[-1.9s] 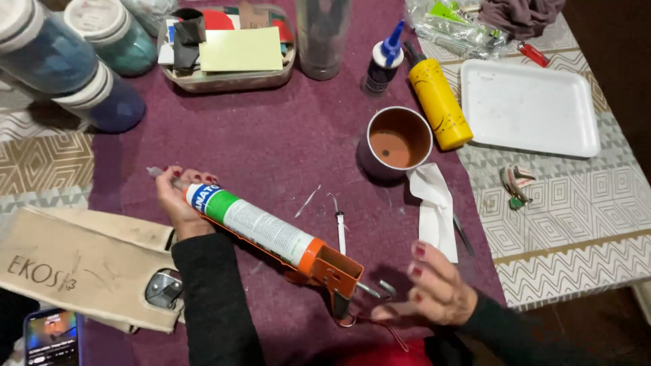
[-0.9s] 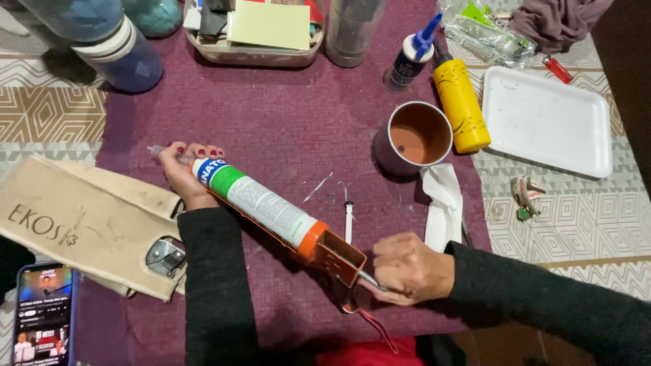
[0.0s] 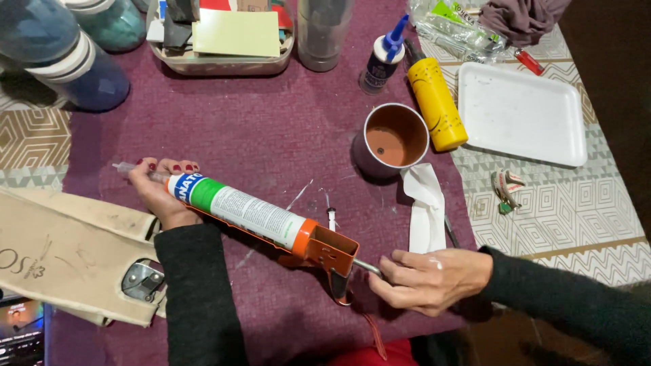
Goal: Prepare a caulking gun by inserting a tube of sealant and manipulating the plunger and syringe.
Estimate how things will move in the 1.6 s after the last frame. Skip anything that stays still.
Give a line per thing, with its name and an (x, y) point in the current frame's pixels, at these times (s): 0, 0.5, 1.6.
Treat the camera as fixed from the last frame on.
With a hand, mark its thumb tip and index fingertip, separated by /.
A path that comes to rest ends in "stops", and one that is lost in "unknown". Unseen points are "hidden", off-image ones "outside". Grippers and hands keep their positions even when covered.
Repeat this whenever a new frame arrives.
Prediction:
right hand: (398, 288)/(379, 280) (355, 310)/(381, 294) (382, 276)/(372, 278)

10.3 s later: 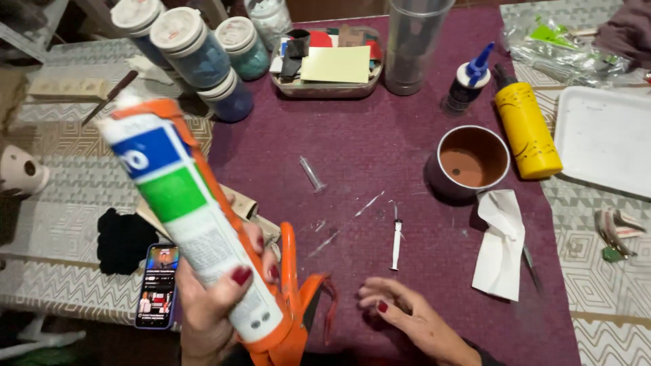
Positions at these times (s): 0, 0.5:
left hand: (246, 287)/(241, 223) (221, 249)/(216, 205)
right hand: (383, 308)/(367, 289) (356, 328)/(332, 333)

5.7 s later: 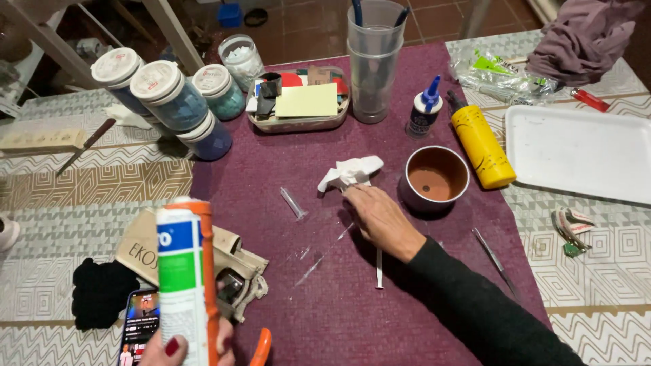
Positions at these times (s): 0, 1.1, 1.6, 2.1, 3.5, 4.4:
orange caulking gun with sealant tube: (189, 320) (312, 233) (316, 239) (320, 250) (258, 239) (262, 240)
white paper tissue: (350, 174) (336, 166) stops
left hand: (170, 334)/(174, 329) (297, 222)/(311, 208) (293, 222)/(312, 215) (343, 246)/(321, 225) (291, 246)/(249, 222) (288, 242)/(259, 223)
right hand: (350, 216)/(345, 199) (391, 325)/(435, 260) (467, 350)/(448, 348) (468, 343)/(461, 341) (396, 326)/(375, 349) (396, 291)/(373, 326)

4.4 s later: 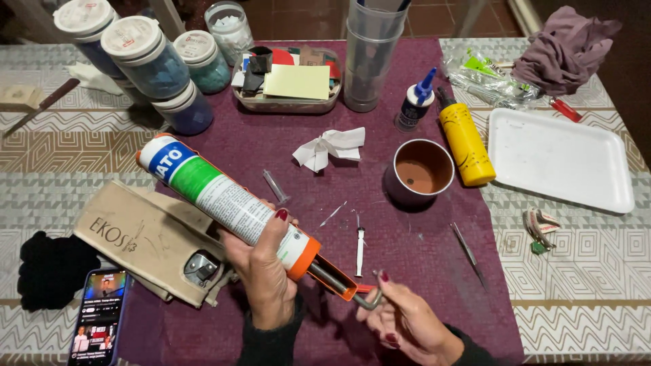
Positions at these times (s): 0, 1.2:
left hand: (280, 223)/(249, 202) (283, 210)/(254, 193)
right hand: (383, 279)/(358, 312) (371, 329)/(364, 277)

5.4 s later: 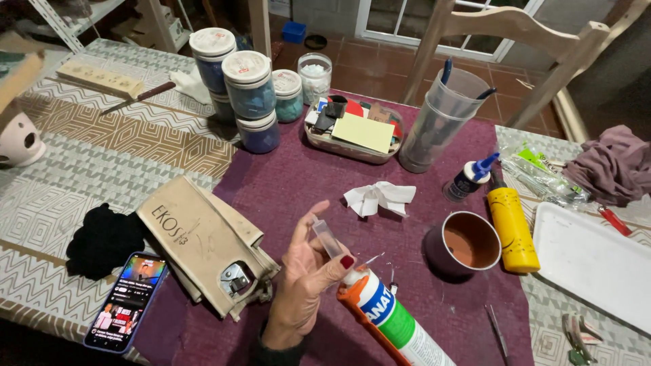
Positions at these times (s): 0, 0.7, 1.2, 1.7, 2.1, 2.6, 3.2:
orange caulking gun with sealant tube: hidden hidden (405, 350) (391, 341) (391, 347) (392, 343) (384, 345)
clear syringe barrel: (328, 239) (319, 247) (311, 252) (293, 247) (292, 252) stops
left hand: (349, 261)/(327, 206) (309, 238)/(335, 259) (308, 243)/(336, 263) (288, 239)/(317, 255) (288, 245)/(317, 265) (292, 253)/(318, 271) (289, 252)/(317, 272)

